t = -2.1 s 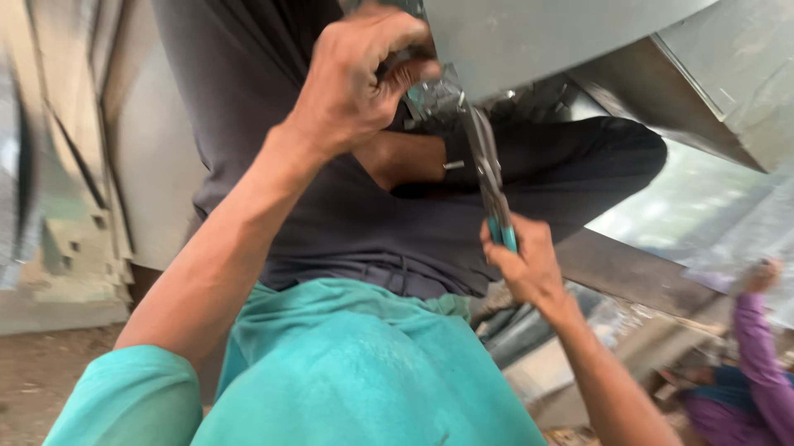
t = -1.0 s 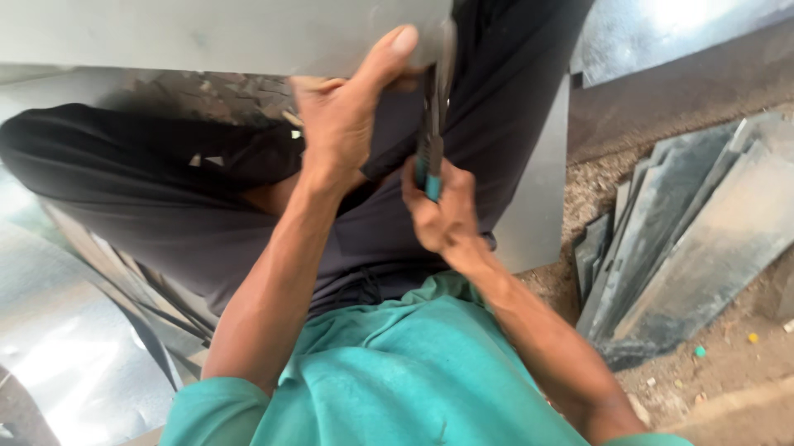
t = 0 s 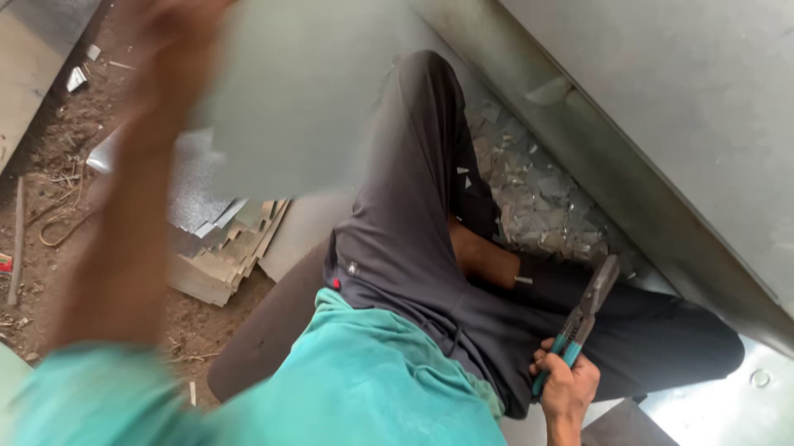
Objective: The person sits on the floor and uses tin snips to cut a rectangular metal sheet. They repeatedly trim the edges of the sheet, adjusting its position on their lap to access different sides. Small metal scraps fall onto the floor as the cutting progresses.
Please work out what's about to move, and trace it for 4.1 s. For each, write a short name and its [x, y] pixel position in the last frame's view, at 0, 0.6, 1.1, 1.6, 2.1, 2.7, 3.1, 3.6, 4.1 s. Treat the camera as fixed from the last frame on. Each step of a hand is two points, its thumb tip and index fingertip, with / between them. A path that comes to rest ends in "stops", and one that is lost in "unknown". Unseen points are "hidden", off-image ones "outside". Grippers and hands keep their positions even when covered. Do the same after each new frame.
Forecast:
tin snips with teal handles: [579, 322] [575, 319] [563, 344] [510, 261] [507, 259] [546, 310] [542, 297] [539, 291] [560, 344]
rectangular gray metal sheet: [471, 182] [270, 171] stops
rectangular gray metal sheet: [689, 105] [689, 105] [711, 125] [688, 209] [659, 214] [513, 176] [507, 173] [502, 149] [536, 147]
right hand: [548, 354]/[543, 344] [547, 351]/[542, 343] [517, 365]/[515, 353] [479, 316]/[473, 287] [478, 308]/[475, 303] [499, 352]/[502, 308] [495, 339]/[502, 301] [534, 345]/[543, 337] [512, 367]/[508, 344]

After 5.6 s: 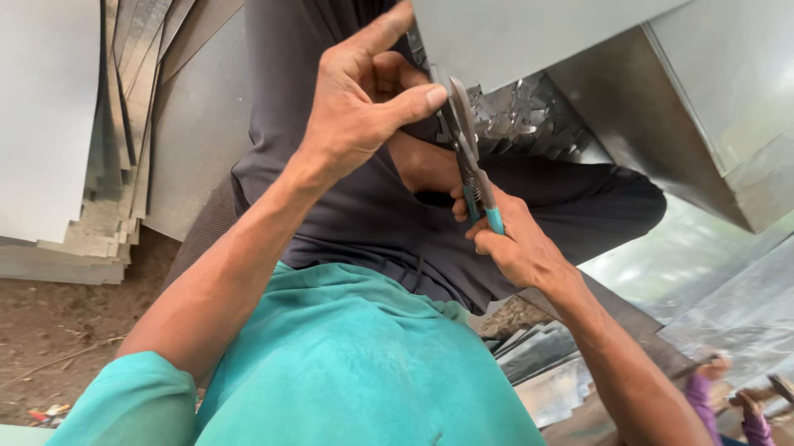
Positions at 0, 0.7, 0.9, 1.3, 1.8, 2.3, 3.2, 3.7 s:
tin snips with teal handles: [470, 161] [545, 257] [499, 241] [482, 187] [479, 199] [502, 244] [498, 123] [513, 199]
rectangular gray metal sheet: [527, 31] [612, 78] [615, 94] [619, 123] [630, 112] [704, 60] [663, 36] [648, 62]
left hand: [434, 100]/[414, 8] [508, 83]/[505, 66] unknown
right hand: [481, 240]/[456, 196] [531, 316]/[520, 284] [489, 307]/[479, 271] [470, 268]/[458, 230] [480, 263]/[477, 260] [477, 292]/[474, 290] [525, 187]/[508, 171] [523, 254]/[519, 250]

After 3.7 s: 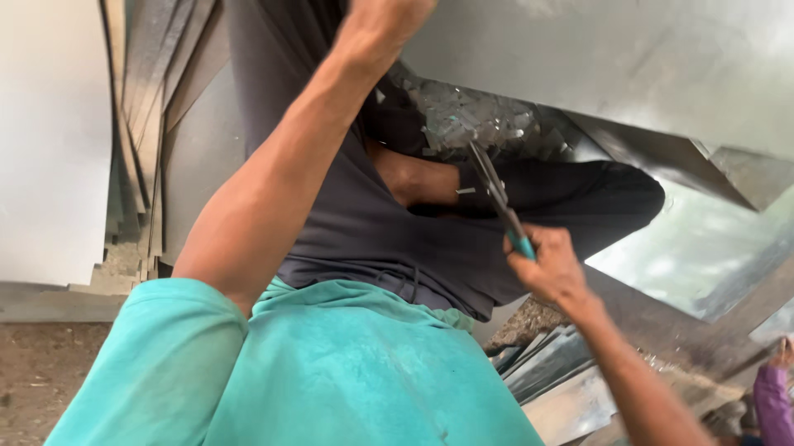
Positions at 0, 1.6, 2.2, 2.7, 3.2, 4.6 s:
tin snips with teal handles: [500, 202] [500, 200] [537, 223] [499, 233] [486, 172] [527, 234]
rectangular gray metal sheet: [595, 56] [583, 118] [495, 98] [543, 114] [535, 62] [542, 98]
left hand: outside/[412, 8] [489, 29]/[473, 51] [580, 159]/[580, 151] [535, 104]/[518, 108] [456, 118]/[445, 45] [582, 192]/[573, 191]
right hand: [516, 255]/[512, 251] [510, 264]/[499, 256] [505, 277]/[495, 260] [486, 290]/[472, 253] [496, 251]/[471, 195] [480, 277]/[486, 237]

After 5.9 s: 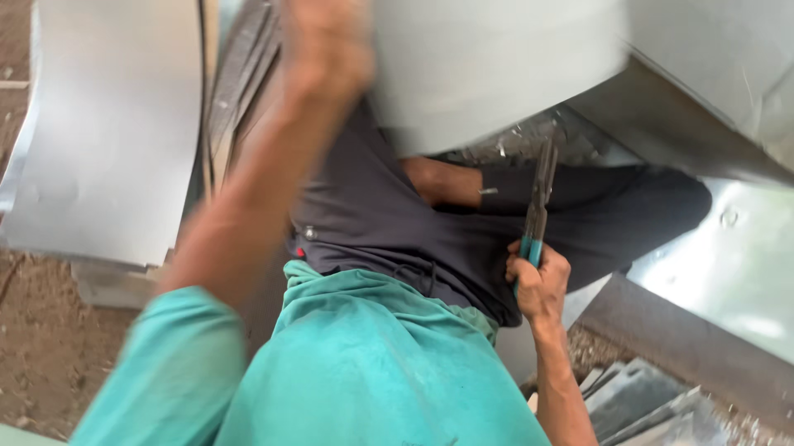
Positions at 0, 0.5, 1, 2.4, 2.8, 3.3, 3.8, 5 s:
tin snips with teal handles: [537, 211] [533, 213] [512, 216] [503, 272] [478, 197] [498, 193] [478, 171] [517, 208]
rectangular gray metal sheet: [713, 56] [713, 56] [713, 56] [713, 56] [713, 56] [647, 29] [609, 57] [467, 75]
right hand: [518, 260]/[511, 250] [514, 256]/[507, 248] [502, 271]/[504, 262] [533, 239]/[522, 232] [468, 262]/[461, 253] [484, 266]/[471, 225] [462, 234]/[456, 223] [486, 271]/[483, 228]

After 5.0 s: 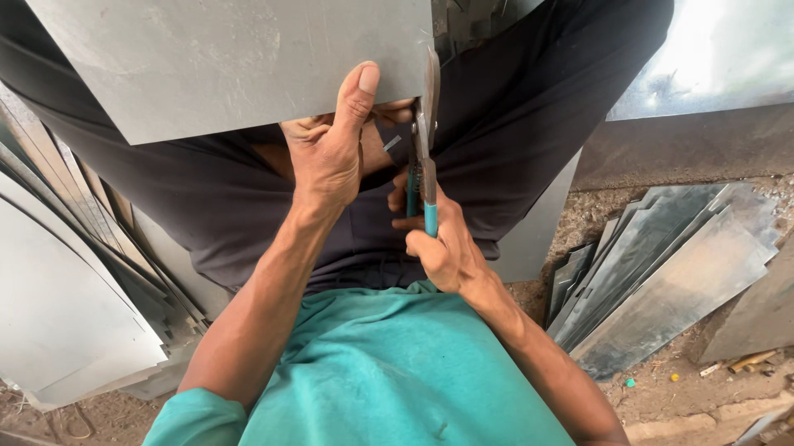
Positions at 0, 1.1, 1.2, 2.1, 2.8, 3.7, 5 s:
tin snips with teal handles: [423, 151] [448, 158] [447, 152] [390, 166] [335, 123] [404, 177] [466, 170]
rectangular gray metal sheet: [248, 59] [323, 82] [346, 79] [60, 135] [49, 61] [230, 53] outside
left hand: [371, 86]/[381, 72] [387, 76]/[394, 73] [423, 77]/[433, 69] [138, 76]/[141, 91] [191, 129]/[129, 62] [229, 97]/[226, 81] [331, 83]/[356, 50]
right hand: [419, 242]/[400, 189] [434, 236]/[409, 197] [426, 231]/[407, 200] [425, 230]/[398, 196] [391, 186]/[381, 178] [438, 257]/[417, 218] [464, 227]/[457, 223]

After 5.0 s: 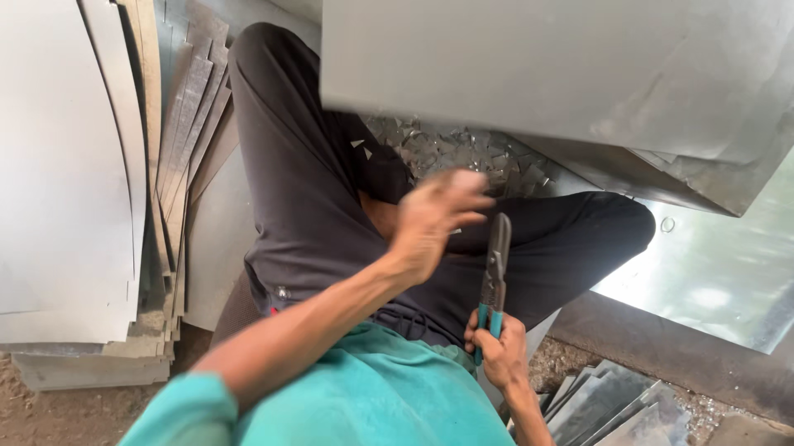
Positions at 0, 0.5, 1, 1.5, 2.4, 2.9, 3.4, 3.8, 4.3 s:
tin snips with teal handles: [494, 285] [451, 212] [450, 179] [520, 294] [469, 245] [475, 245] [506, 284] [504, 273] [483, 241]
rectangular gray metal sheet: [546, 64] [518, 62] [482, 61] [493, 95] [508, 147] [527, 152] [452, 142] [457, 148] [485, 122]
left hand: [462, 182]/[473, 171] [357, 141]/[357, 123] [352, 142]/[328, 127] unknown
right hand: [477, 330]/[470, 325] [476, 271]/[457, 243] [500, 218]/[493, 217] [510, 343]/[505, 343] [473, 307]/[464, 286] [487, 302]/[485, 300] [478, 336]/[468, 312] [473, 325]/[463, 316] [491, 312]/[474, 267]

